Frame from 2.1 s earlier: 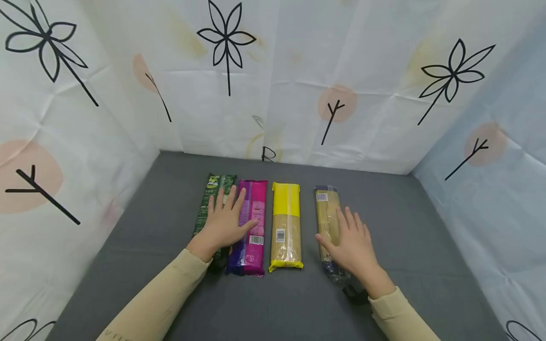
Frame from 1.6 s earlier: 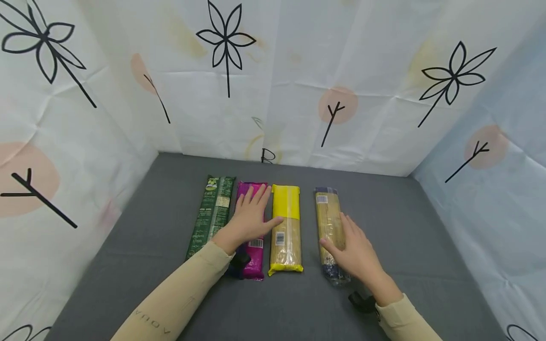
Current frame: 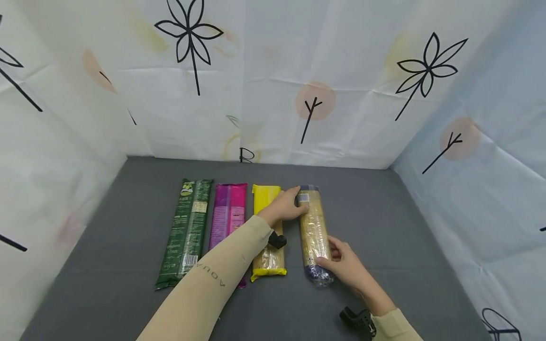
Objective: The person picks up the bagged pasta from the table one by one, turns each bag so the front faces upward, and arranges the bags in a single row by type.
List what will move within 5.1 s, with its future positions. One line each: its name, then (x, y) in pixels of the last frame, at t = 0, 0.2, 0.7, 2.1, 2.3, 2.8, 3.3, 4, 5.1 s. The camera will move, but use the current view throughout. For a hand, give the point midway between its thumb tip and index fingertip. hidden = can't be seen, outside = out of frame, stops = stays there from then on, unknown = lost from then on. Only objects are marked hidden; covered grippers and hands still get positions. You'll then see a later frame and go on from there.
clear and navy spaghetti bag: (314, 233) (314, 233) (309, 238) (310, 227) (313, 224) (320, 209) (313, 205) (303, 212) (316, 212)
left hand: (303, 196) (303, 195) (297, 194) (297, 179) (295, 177) (300, 175) (294, 178) (284, 186) (307, 198)
right hand: (318, 247) (317, 248) (317, 253) (315, 250) (319, 245) (330, 235) (328, 232) (317, 238) (325, 233)

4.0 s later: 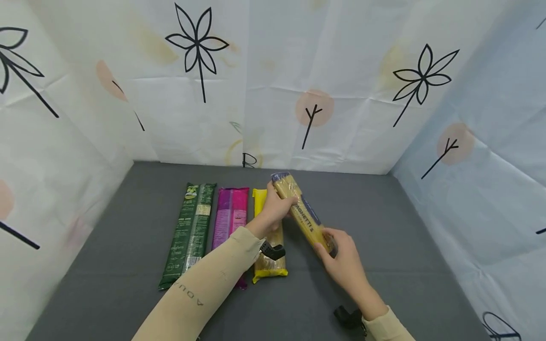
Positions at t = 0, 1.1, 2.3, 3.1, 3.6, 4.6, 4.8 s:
clear and navy spaghetti bag: (304, 214) (317, 214) (331, 204) stops
left hand: (285, 189) (308, 201) (329, 223) (325, 225) (314, 221) (275, 200) (273, 196)
right hand: (318, 239) (325, 236) (338, 217) (337, 220) (336, 211) (282, 235) (277, 245)

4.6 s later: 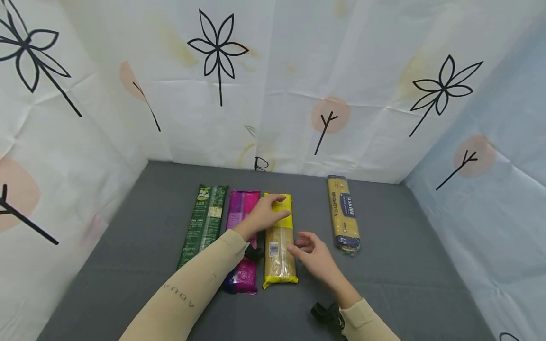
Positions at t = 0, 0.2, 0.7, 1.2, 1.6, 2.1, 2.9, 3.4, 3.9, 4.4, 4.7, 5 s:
yellow spaghetti bag: (279, 239) (279, 239) (279, 237) (281, 237) (281, 237) (281, 237) (282, 234) (280, 235) (284, 228) (292, 211) (288, 210) (287, 211)
left hand: (287, 205) (284, 201) (279, 197) (277, 196) (277, 196) (278, 196) (281, 185) (282, 182) (280, 176) (275, 177) (274, 181) (273, 187)
right hand: (292, 241) (287, 251) (284, 257) (284, 257) (285, 257) (285, 256) (282, 255) (280, 252) (287, 245) (300, 236) (299, 236) (293, 235)

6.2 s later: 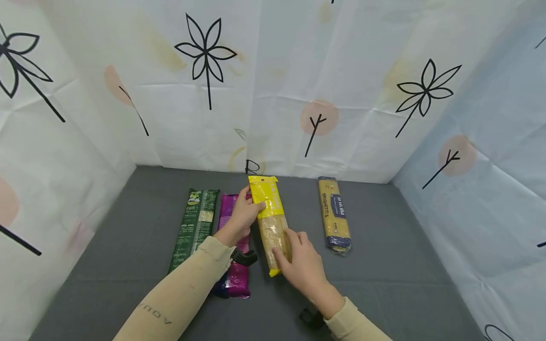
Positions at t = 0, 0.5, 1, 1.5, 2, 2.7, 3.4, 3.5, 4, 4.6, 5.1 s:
yellow spaghetti bag: (272, 223) (271, 224) (280, 221) (295, 213) (299, 211) stops
pink and purple spaghetti bag: (241, 245) (241, 245) (241, 245) (241, 245) (241, 245) (241, 245) (241, 245) (241, 245) (241, 245) (226, 249) (226, 249)
left hand: (256, 194) (258, 192) (270, 206) (287, 224) (293, 230) (292, 229) (283, 227) (279, 222) (244, 200) (238, 198) (237, 197)
right hand: (277, 241) (275, 247) (282, 241) (299, 228) (306, 225) (305, 224) (306, 223) (301, 222) (258, 240) (245, 258) (244, 257)

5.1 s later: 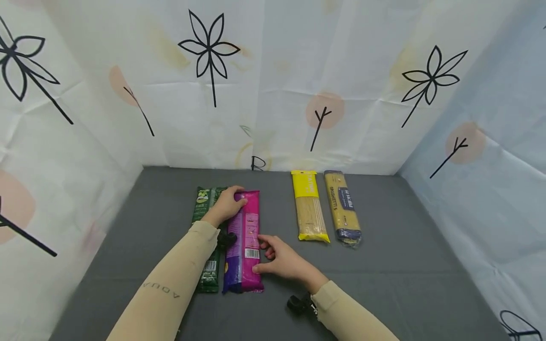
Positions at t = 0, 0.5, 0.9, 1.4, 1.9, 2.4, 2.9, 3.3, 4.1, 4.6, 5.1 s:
pink and purple spaghetti bag: (244, 240) (245, 239) (245, 239) (245, 240) (248, 229) (251, 223) (253, 221) (257, 212) (255, 203) (250, 204) (248, 208)
left hand: (244, 194) (244, 196) (244, 197) (243, 194) (238, 179) (234, 173) (238, 172) (241, 170) (238, 178) (232, 187) (229, 188)
right hand: (254, 253) (253, 252) (254, 252) (254, 251) (253, 251) (256, 246) (260, 243) (262, 235) (267, 231) (263, 235) (260, 240)

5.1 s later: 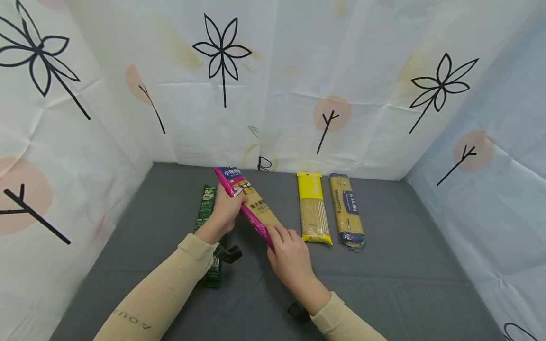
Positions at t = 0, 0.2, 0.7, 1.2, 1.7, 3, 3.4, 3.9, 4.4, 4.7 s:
pink and purple spaghetti bag: (253, 207) (253, 206) (254, 209) (260, 212) (261, 215) (274, 219) (276, 209) stops
left hand: (236, 187) (235, 184) (238, 178) (249, 181) (248, 182) (267, 221) (266, 216) stops
right hand: (264, 238) (263, 238) (270, 235) (274, 234) (272, 235) (280, 236) (282, 226) stops

